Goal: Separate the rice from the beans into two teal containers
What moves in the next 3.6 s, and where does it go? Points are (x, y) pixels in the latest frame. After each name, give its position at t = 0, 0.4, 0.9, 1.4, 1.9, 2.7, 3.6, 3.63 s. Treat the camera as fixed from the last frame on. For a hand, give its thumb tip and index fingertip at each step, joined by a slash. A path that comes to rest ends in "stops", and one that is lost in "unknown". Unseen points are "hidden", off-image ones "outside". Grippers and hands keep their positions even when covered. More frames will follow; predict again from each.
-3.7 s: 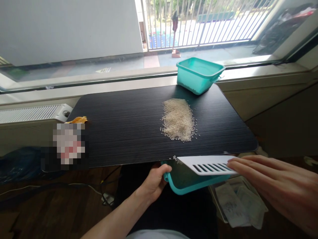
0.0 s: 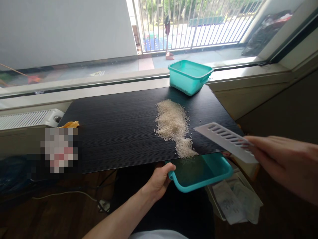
white slotted plastic scraper: (226, 141) (213, 139) (205, 144) (191, 148) (178, 149) (200, 164) (199, 98) (196, 97)
teal plastic container: (201, 171) (198, 171) (194, 172) (191, 173) (183, 174) (186, 177) (199, 174) (199, 174)
left hand: (176, 166)/(175, 161) (173, 166)/(174, 163) (170, 167)/(169, 163) (166, 168)/(167, 162) (158, 171)/(159, 163) (161, 171)/(163, 165) (172, 169)/(172, 165) (172, 169)/(172, 165)
right hand: (247, 147)/(242, 143) (237, 154)/(233, 155) (234, 158)/(220, 151) (227, 158)/(212, 154) (209, 158)/(194, 152) (237, 164)/(214, 157) (213, 98)/(211, 98) (208, 95)/(207, 96)

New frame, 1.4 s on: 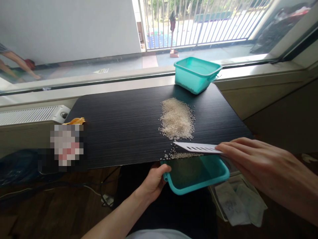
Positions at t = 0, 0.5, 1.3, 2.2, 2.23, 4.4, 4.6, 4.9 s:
white slotted plastic scraper: (199, 148) (185, 149) (208, 165) (208, 96) (204, 95) (200, 110) (203, 118) (208, 134)
teal plastic container: (196, 173) (188, 174) (191, 177) (204, 175) (205, 175) (205, 170) (208, 170) (214, 170)
left hand: (171, 167)/(172, 161) (163, 170)/(164, 162) (166, 170)/(167, 164) (177, 169)/(177, 165) (177, 169)/(177, 164) (179, 163)/(178, 160) (182, 164)/(180, 162) (186, 165)/(185, 161)
right hand: (238, 161)/(221, 155) (219, 159)/(202, 153) (248, 166)/(224, 158) (223, 97)/(220, 97) (218, 94)/(215, 94) (222, 111)/(217, 116) unknown

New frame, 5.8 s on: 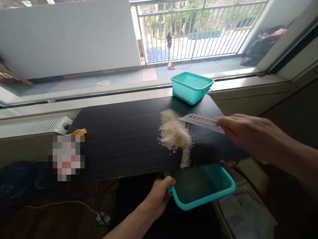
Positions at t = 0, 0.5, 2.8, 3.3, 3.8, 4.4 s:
white slotted plastic scraper: (203, 122) (185, 110) (188, 112) (197, 137) (210, 173) (191, 156)
teal plastic container: (201, 186) (198, 183) (200, 182) (203, 182) (200, 184) (192, 186)
left hand: (175, 179)/(175, 173) (171, 177)/(171, 174) (173, 176)/(172, 173) (177, 175)/(176, 171) (174, 178)/(174, 170) (167, 181)/(168, 171)
right hand: (224, 129)/(216, 128) (199, 109)/(198, 112) (199, 112)/(196, 114) unknown

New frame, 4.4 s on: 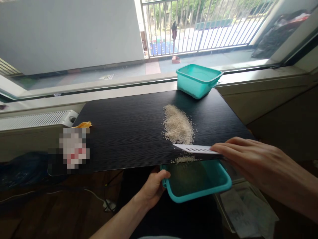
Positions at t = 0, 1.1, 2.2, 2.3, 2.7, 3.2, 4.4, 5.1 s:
white slotted plastic scraper: (196, 149) (196, 168) (208, 157) (194, 148) (200, 151) (217, 161) (225, 160) (208, 156)
teal plastic container: (196, 180) (193, 184) (200, 179) (199, 179) (198, 179) (199, 180) (205, 179) (199, 179)
left hand: (170, 174)/(172, 165) (168, 175)/(169, 167) (174, 173)/(175, 167) (173, 174)/(175, 166) (172, 173)/(174, 168) (173, 173)/(173, 169) (179, 173)/(178, 168) (173, 173)/(174, 168)
right hand: (234, 158)/(214, 154) (229, 170)/(208, 167) (243, 164)/(222, 157) (230, 155)/(212, 150) (234, 159)/(215, 153) (261, 175)/(236, 164) (262, 171)/(241, 158) (247, 173)/(225, 161)

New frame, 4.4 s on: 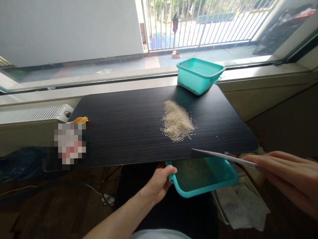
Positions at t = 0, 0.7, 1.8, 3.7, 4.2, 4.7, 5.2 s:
white slotted plastic scraper: (225, 157) (207, 153) (190, 149) hidden hidden hidden (229, 156)
teal plastic container: (203, 175) (197, 175) (187, 177) (203, 175) (204, 176) (204, 176) (202, 176)
pile of white rice: (177, 122) (176, 122) (181, 119) (181, 119) (182, 125) (183, 129) (183, 129)
left hand: (177, 169)/(177, 164) (172, 169)/(172, 165) (161, 170)/(163, 167) (175, 168)/(173, 166) stops
right hand: (262, 168)/(241, 154) (247, 170)/(225, 157) (227, 154)/(204, 149) unknown

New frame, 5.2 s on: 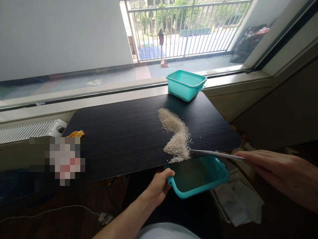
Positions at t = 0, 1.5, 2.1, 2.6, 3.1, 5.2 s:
white slotted plastic scraper: (218, 154) (194, 166) (215, 164) (166, 101) hidden hidden
teal plastic container: (198, 175) (185, 183) (201, 179) (178, 184) (176, 183) (210, 175)
left hand: (174, 172)/(173, 168) (159, 179)/(161, 177) (176, 176)/(176, 174) (153, 182)/(155, 176) (152, 177)/(150, 179) (186, 172)/(184, 172)
right hand: (250, 165)/(233, 159) (227, 166)/(209, 160) (252, 178)/(232, 167) (173, 101)/(173, 99) unknown

